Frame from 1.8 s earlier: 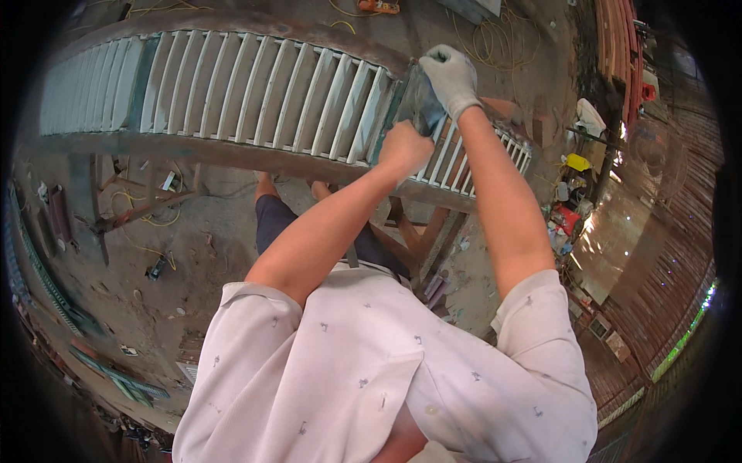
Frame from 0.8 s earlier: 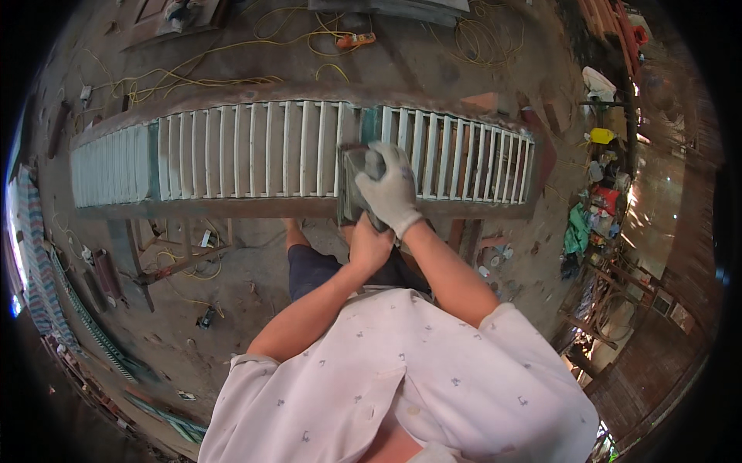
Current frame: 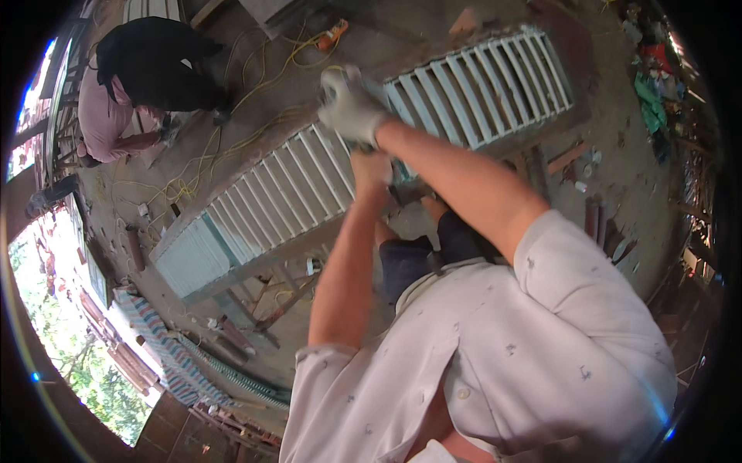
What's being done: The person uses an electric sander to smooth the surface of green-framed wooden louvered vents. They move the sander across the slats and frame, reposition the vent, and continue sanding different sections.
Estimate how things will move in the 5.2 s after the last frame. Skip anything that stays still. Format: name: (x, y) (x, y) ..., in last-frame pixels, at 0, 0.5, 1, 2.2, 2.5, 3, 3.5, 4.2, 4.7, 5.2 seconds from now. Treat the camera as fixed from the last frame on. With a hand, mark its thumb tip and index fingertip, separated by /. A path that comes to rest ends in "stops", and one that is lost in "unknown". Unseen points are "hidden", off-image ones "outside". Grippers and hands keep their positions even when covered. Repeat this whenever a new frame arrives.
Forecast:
electric sander: (357, 110) (375, 161) (367, 140) (323, 74) (374, 57) (481, 20) (539, 15) (508, 19) (525, 14) (518, 16)
left hand: (389, 146)/(385, 145) (416, 195)/(410, 190) (412, 167)/(410, 167) (299, 100)/(295, 93) (353, 88)/(343, 78) (490, 34)/outside (545, 22)/(547, 2) (515, 22)/(522, 1) (533, 21)/outside (530, 18)/outside
right hand: (328, 109)/(329, 84) (366, 164)/(364, 136) (353, 140)/(352, 115) (349, 78)/(335, 47) (405, 59)/(386, 36) (489, 34)/(479, 15) (535, 157)/(534, 158) (534, 148)/(532, 154) (527, 149)/(526, 152) (535, 144)/(532, 150)

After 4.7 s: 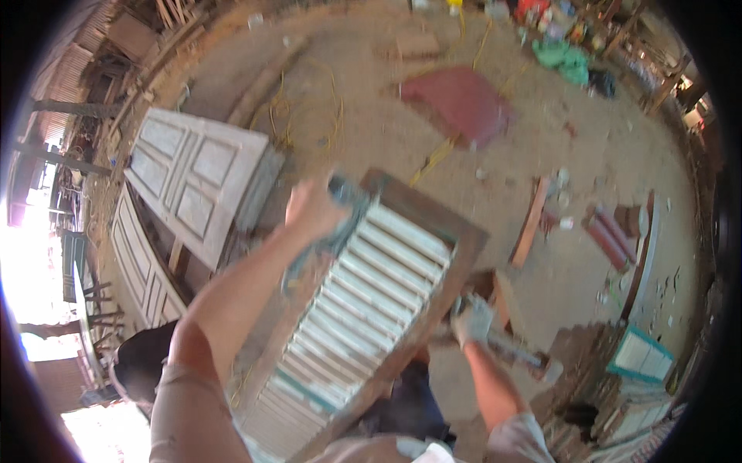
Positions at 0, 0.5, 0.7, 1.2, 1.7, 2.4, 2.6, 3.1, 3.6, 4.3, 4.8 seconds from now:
electric sander: (339, 211) (334, 221) (309, 263) (263, 342) (253, 364) (254, 354) (248, 365) (282, 319) (310, 269) (347, 208) (319, 250)
left hand: (349, 212)/(336, 170) (343, 214)/(337, 175) (315, 262)/(307, 223) (265, 353)/(255, 323) (255, 378)/(245, 351) (258, 364)/(245, 335) (252, 375)/(241, 347) (283, 329)/(274, 296) (311, 276)/(304, 240) (359, 198)/(349, 161) (325, 252)/(315, 216)
right hand: (458, 301)/(464, 300) (460, 296)/(464, 298) (462, 292)/(467, 295) (473, 285)/(479, 286) (477, 280)/(485, 278) (478, 276)/(486, 276) (481, 276)/(489, 276) (477, 286)/(482, 284) (466, 299)/(471, 295) (456, 302)/(460, 301) (459, 299)/(463, 297)

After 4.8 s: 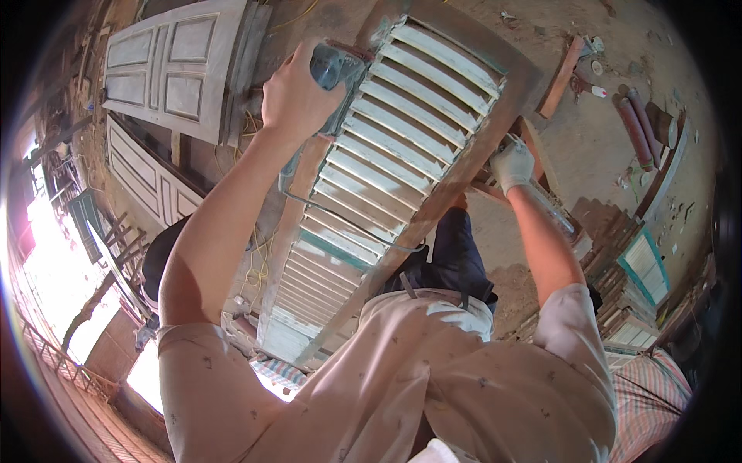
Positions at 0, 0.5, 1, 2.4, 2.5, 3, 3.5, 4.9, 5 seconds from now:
electric sander: (330, 83) (308, 136) (287, 186) (336, 52) (377, 43) (546, 73) (500, 34) outside outside
long wooden louvered shutter with green crossbars: (311, 285) (311, 285) (311, 285) (311, 285) (311, 285) (311, 285) (326, 280) stops
left hand: (339, 84)/(320, 44) (315, 149)/(297, 109) (292, 201)/(272, 170) (344, 35)/(286, 7) (370, 37)/(306, 14) (347, 165)/(330, 140) (340, 144)/(325, 136) (311, 179)/(308, 177) (310, 179)/(309, 177)
right hand: (495, 140)/(498, 139) (497, 142)/(501, 138) (498, 137)/(502, 134) (432, 151)/(457, 125) (376, 162)/(409, 95) (547, 109)/(564, 90) (511, 64)/(522, 49) (392, 12)/outside (398, 8)/outside

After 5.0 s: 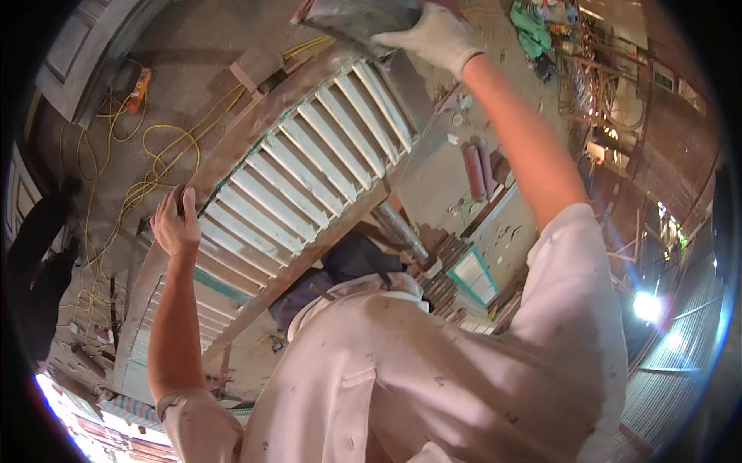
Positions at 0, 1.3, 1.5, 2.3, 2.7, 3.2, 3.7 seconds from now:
electric sander: (362, 16) (458, 131) (465, 146) (238, 326) (209, 364) (186, 387) (180, 398)
long wooden louvered shutter with green crossbars: (195, 310) (177, 309) (175, 303) (171, 330) stops
left hand: (190, 189)/(184, 185) (199, 176)/(193, 176) (200, 166)/(186, 158) (245, 365)/(230, 363) (192, 377)/(191, 368) (176, 395)/(175, 387) (168, 401)/(165, 394)
right hand: (384, 43)/(408, 13) (456, 156)/(464, 139) (440, 148)/(443, 128) (262, 330)/(229, 316) (221, 364)/(197, 349) (197, 387)/(181, 375) (185, 398)/(172, 386)

